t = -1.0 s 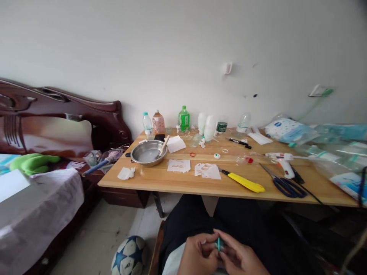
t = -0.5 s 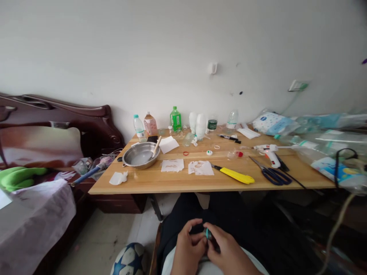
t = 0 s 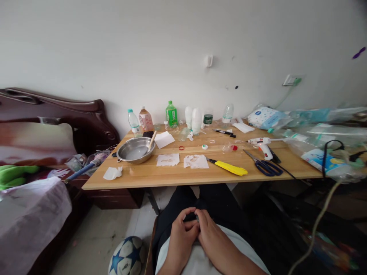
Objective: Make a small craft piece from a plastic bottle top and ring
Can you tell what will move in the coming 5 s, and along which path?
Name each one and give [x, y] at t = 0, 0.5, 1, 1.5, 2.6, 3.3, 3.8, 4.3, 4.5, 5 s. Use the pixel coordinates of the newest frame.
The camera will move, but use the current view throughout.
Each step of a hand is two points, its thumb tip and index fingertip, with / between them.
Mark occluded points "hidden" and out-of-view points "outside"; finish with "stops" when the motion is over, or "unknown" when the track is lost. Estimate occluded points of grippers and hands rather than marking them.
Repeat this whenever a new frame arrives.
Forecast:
plastic bottle top with teal ring: [197, 218] [201, 221] [200, 222] [198, 220] [202, 214] [205, 227] [207, 226] [206, 224] [207, 225] [209, 229]
left hand: [203, 224]/[197, 211] [205, 224]/[200, 212] [204, 225]/[204, 216] [203, 224]/[201, 215] [202, 220]/[199, 212] [206, 232]/[207, 227] [207, 233]/[205, 228] [207, 228]/[208, 218] [208, 229]/[210, 219] [211, 234]/[210, 222]
right hand: [204, 230]/[192, 214] [203, 228]/[195, 215] [204, 229]/[195, 218] [202, 231]/[194, 218] [207, 220]/[202, 208] [207, 234]/[204, 224] [208, 238]/[206, 227] [211, 227]/[211, 225] [211, 229]/[211, 224] [216, 227]/[212, 227]

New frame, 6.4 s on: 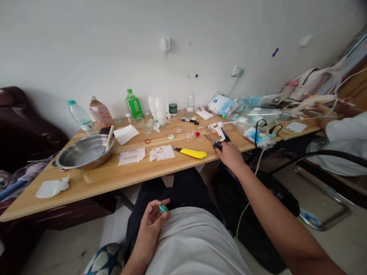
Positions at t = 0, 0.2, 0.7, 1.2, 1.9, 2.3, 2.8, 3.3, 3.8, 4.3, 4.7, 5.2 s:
plastic bottle top with teal ring: [163, 209] [159, 207] [143, 205] [143, 212] [148, 228] [148, 228] [156, 231] [162, 234] [162, 235] [164, 236] [166, 233] [169, 231]
scissors with dark blue handles: [216, 144] [214, 142] [212, 145] [199, 202] [195, 225] [199, 220] [201, 218] [201, 217] [202, 217] [203, 218] [202, 217] [206, 233]
left hand: [168, 212]/[161, 205] [163, 208]/[156, 201] [138, 202]/[143, 194] [140, 217]/[143, 193] [151, 245]/[147, 209] [155, 244]/[147, 209] [164, 244]/[157, 208] [163, 250]/[168, 213] [163, 249]/[170, 215] [161, 247]/[176, 214] [165, 240]/[176, 210] [167, 236]/[178, 219]
right hand: [217, 147]/[219, 145] [214, 148]/[217, 145] [212, 144]/[214, 142] [207, 203]/[194, 180] [211, 229]/[189, 211] [215, 225]/[192, 207] [218, 216]/[191, 205] [219, 210]/[192, 204] [218, 212]/[192, 204] [217, 214]/[193, 207] [220, 217]/[192, 205] [213, 241]/[197, 219]

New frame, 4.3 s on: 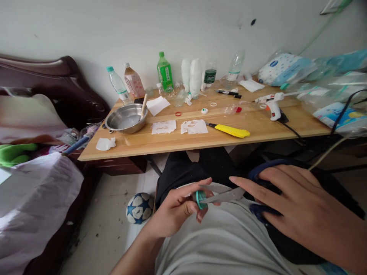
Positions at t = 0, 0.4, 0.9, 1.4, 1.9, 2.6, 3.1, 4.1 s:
plastic bottle top with teal ring: [200, 199] [200, 197] [201, 196] [204, 196] [202, 194] [201, 193] [189, 187] [193, 189]
scissors with dark blue handles: [247, 194] [244, 194] [239, 208] [236, 212] [234, 212] [235, 211] [235, 209] [228, 211]
left hand: [199, 207]/[212, 183] [200, 202]/[210, 180] [199, 199]/[211, 188] [203, 193]/[213, 186] [201, 192]/[208, 189] [203, 195]/[203, 190] [194, 193]/[191, 184] [193, 190]/[196, 182]
right hand: [263, 195]/[233, 181] [263, 198]/[230, 179] [244, 217]/[229, 194] [238, 218]/[224, 195] [238, 219]/[223, 195] [239, 218]/[226, 195] [242, 216]/[229, 188] [230, 215]/[218, 191]

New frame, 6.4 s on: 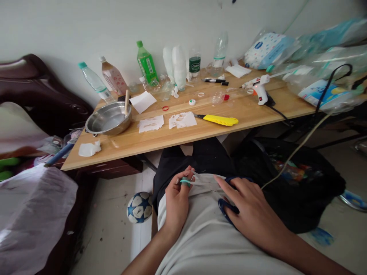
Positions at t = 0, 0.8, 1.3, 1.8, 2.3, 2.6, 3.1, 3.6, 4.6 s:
left hand: [189, 176]/[191, 173] [189, 176]/[191, 173] [191, 179]/[191, 171] [190, 180]/[186, 165] [192, 181]/[192, 168] [195, 183]/[194, 169] stops
right hand: [230, 201]/[214, 178] [229, 201]/[215, 179] [228, 201]/[216, 178] [226, 201]/[213, 181] [226, 203]/[211, 184] [225, 201]/[211, 184] [230, 203]/[214, 185] [229, 203]/[213, 185] [231, 207]/[211, 189]

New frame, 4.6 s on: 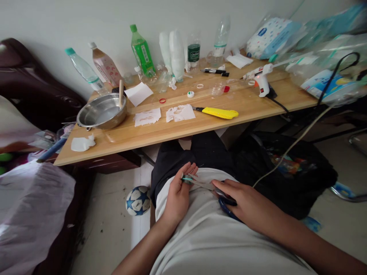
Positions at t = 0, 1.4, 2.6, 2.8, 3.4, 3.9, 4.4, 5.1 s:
plastic bottle top with teal ring: [186, 179] [178, 174] [183, 173] [184, 173] [186, 174] [188, 175] stops
scissors with dark blue handles: [219, 194] [257, 101] [261, 103] stops
left hand: [192, 177]/[192, 165] [182, 173]/[183, 171] [184, 173]/[185, 157] [186, 173]/[187, 158] [188, 175]/[193, 159] [192, 176]/[195, 160] stops
right hand: [228, 200]/[208, 183] [255, 103]/[259, 98] [191, 178]/[179, 169] [191, 177]/[180, 169] [194, 177]/[182, 170] [195, 176]/[185, 172] stops

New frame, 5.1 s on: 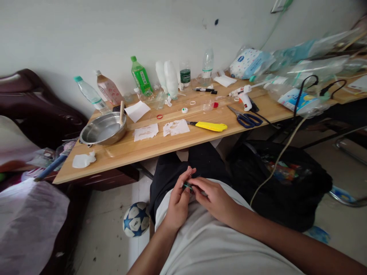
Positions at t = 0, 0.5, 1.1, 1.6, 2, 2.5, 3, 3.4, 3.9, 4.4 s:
left hand: [189, 187]/[191, 172] [191, 188]/[194, 172] [190, 185]/[192, 172] [188, 184]/[189, 176] [193, 184]/[189, 176] [190, 182]/[190, 177] [186, 178]/[188, 174] [189, 179]/[189, 177] [194, 184]/[186, 180] [188, 178]/[188, 179]

